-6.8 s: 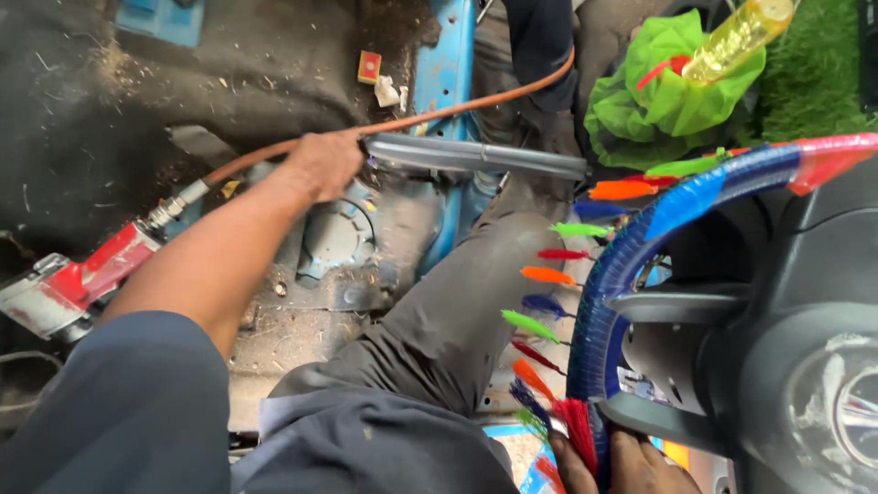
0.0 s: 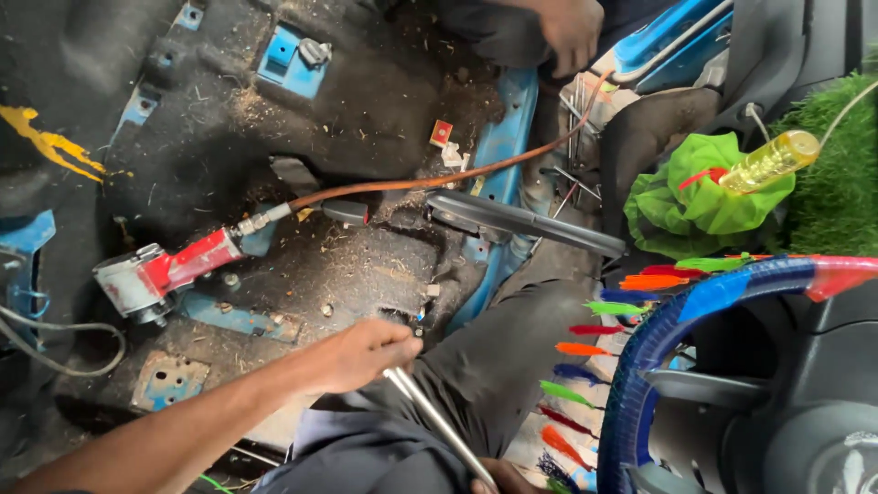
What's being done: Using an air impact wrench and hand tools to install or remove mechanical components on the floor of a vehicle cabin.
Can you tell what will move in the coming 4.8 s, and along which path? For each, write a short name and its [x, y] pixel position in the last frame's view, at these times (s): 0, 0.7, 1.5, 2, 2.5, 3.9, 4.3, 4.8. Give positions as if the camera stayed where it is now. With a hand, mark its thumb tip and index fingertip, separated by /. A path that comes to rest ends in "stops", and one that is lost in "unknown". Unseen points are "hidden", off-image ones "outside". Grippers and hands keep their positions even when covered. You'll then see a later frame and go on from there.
red and silver air impact wrench: [165, 272] [164, 305] [425, 409] [429, 419] [426, 407] [482, 362] [365, 366] [331, 144]
orange air hose: [460, 176] [436, 164] [490, 152] [515, 147] [506, 161] [562, 185] [520, 189] [564, 79]
long steel socket extension bar: [436, 423] [519, 453] outside outside [676, 407] [599, 288] [309, 155] [215, 29]
left hand: [413, 346]/[392, 366] [182, 317]/[175, 286] [414, 371]/[437, 368] [421, 373]/[436, 366] [415, 362]/[437, 359] [509, 420]/[524, 409] [334, 255]/[366, 298] [249, 42]/[283, 78]

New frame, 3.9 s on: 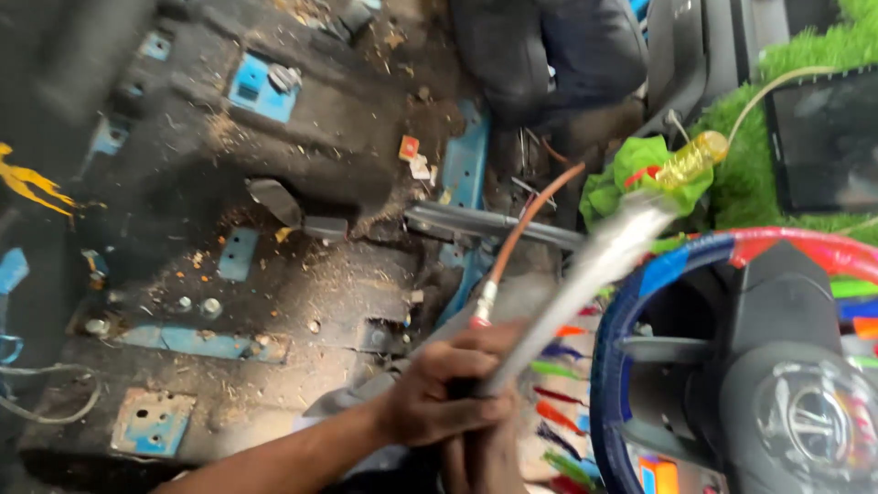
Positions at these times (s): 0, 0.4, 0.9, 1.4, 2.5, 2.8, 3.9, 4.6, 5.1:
red and silver air impact wrench: [473, 370] [377, 379] [345, 194] [518, 349] [475, 344] [465, 318] [440, 139] [464, 134] [461, 145]
orange air hose: [525, 220] [491, 224] [521, 133] [606, 192] [587, 196] [592, 194] [540, 143] [566, 153] [553, 149]
long steel socket extension bar: [562, 305] [306, 201] [228, 97] [423, 301] [394, 294] [399, 264] hidden hidden hidden
left hand: [499, 420]/[510, 412] [337, 287]/[365, 324] [255, 106]/[287, 136] [434, 299]/[456, 316] [409, 296]/[427, 309] [413, 271]/[429, 286] [439, 196]/[441, 174] [437, 195]/[439, 181] [442, 187]/[439, 180]
right hand: [454, 488]/[494, 430] [437, 413]/[444, 382] [420, 198]/[410, 166] [560, 344]/[516, 318] [513, 333]/[481, 312] [503, 311]/[479, 292] [449, 194]/[469, 163] [463, 193]/[474, 176] [469, 191]/[480, 172]

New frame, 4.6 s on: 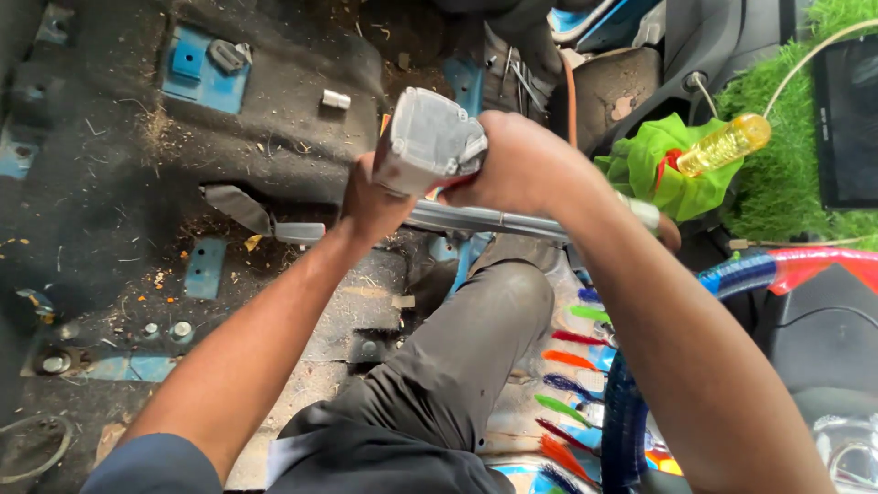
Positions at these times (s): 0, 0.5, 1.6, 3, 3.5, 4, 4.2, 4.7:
red and silver air impact wrench: [431, 143] [427, 155] [528, 220] [508, 224] [505, 219] [524, 214] [532, 218] [528, 209]
orange air hose: [572, 110] [555, 105] [574, 107] [655, 164] [653, 166] [669, 170] [663, 168] [669, 174]
left hand: [420, 190]/[419, 174] [425, 179]/[419, 171] [507, 232]/[507, 211] [532, 263]/[547, 245] [527, 276]/[543, 250] [538, 269]/[548, 245] [550, 270]/[559, 246] [546, 260]/[549, 231]
right hand: [445, 205]/[457, 176] [453, 202]/[464, 169] [572, 239]/[561, 202] [611, 294]/[625, 260] [605, 292]/[627, 252] [619, 295]/[643, 249] [627, 295]/[642, 252] [621, 295]/[636, 255]

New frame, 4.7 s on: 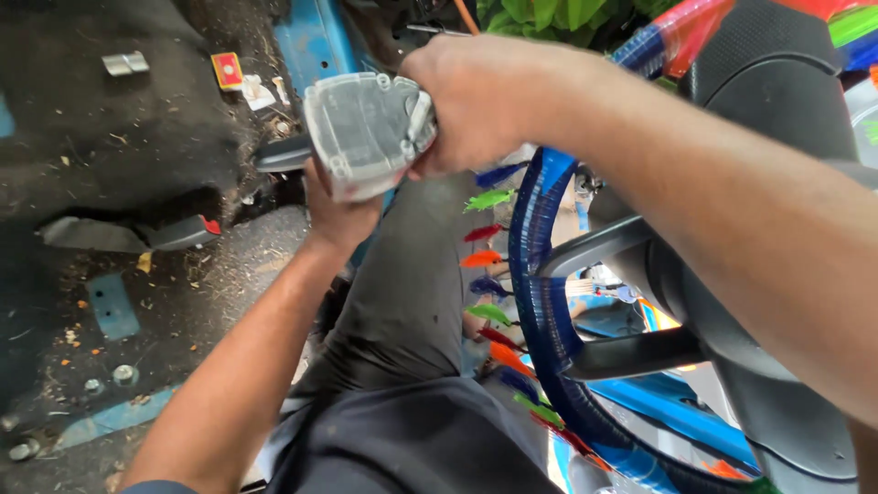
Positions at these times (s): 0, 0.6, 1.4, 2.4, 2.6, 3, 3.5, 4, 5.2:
red and silver air impact wrench: [368, 133] [376, 138] [355, 221] [369, 430] [431, 408] [452, 361] [407, 411] stops
orange air hose: [466, 18] [437, 6] [414, 47] [398, 129] [418, 112] [373, 102] [396, 90] stops
long steel socket extension bar: hidden hidden hidden [218, 298] [302, 310] [307, 347] [307, 338] stops
left hand: [392, 177]/[372, 146] [392, 168]/[383, 145] [362, 223]/[348, 206] [339, 353]/[322, 358] [387, 363]/[396, 328] [376, 412]/[386, 374] [270, 216]/[254, 204] [259, 223]/[239, 219] [259, 216]/[255, 210]
right hand: [424, 180]/[428, 128] [432, 173]/[436, 113] [419, 216]/[388, 189] [386, 373]/[359, 347] [430, 352]/[415, 338] [378, 413]/[378, 384] [355, 209]/[354, 211] [330, 220]/[346, 204] [349, 217]/[350, 221]

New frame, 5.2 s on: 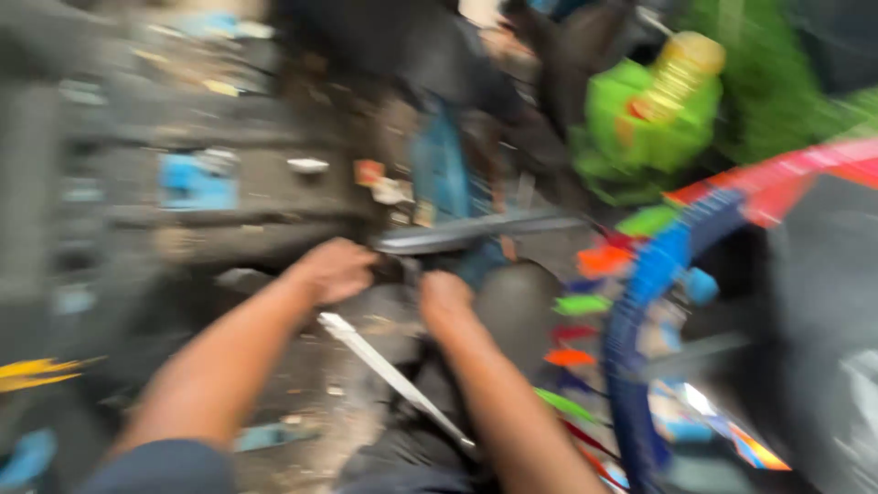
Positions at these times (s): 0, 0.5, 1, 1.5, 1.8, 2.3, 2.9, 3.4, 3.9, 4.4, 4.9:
red and silver air impact wrench: [487, 471] [487, 471] [487, 471] [487, 471] [487, 471] [494, 454] [503, 435] [522, 443] [525, 435] [524, 416] [534, 451]
long steel socket extension bar: [395, 381] [395, 381] [395, 381] [395, 381] [395, 381] [367, 403] [378, 392] [385, 394] [384, 394] [386, 392] [377, 379]
short steel socket: hidden hidden hidden hidden hidden hidden hidden [263, 198] [257, 210] [283, 255] [312, 306]
small dark bolt: hidden hidden hidden [241, 317] [193, 431] hidden hidden hidden hidden hidden hidden
small dark bolt: hidden hidden hidden [406, 297] [287, 424] hidden hidden hidden hidden hidden hidden
left hand: [358, 276]/[355, 270] [358, 276]/[359, 275] [374, 267]/[352, 276] [255, 316]/[243, 314] [205, 426]/[205, 413] outside outside [281, 238]/[281, 237] [279, 210]/[244, 213] [295, 225]/[291, 229] [285, 268]/[298, 285]
right hand: [427, 289]/[426, 292] [429, 297]/[430, 290] [429, 295]/[427, 291] [388, 310]/[394, 300] [279, 429]/[286, 409] [389, 474]/[374, 417] [442, 458]/[440, 418] [447, 454]/[446, 421] [449, 453]/[448, 420] [461, 472]/[464, 433] [436, 443]/[437, 412]

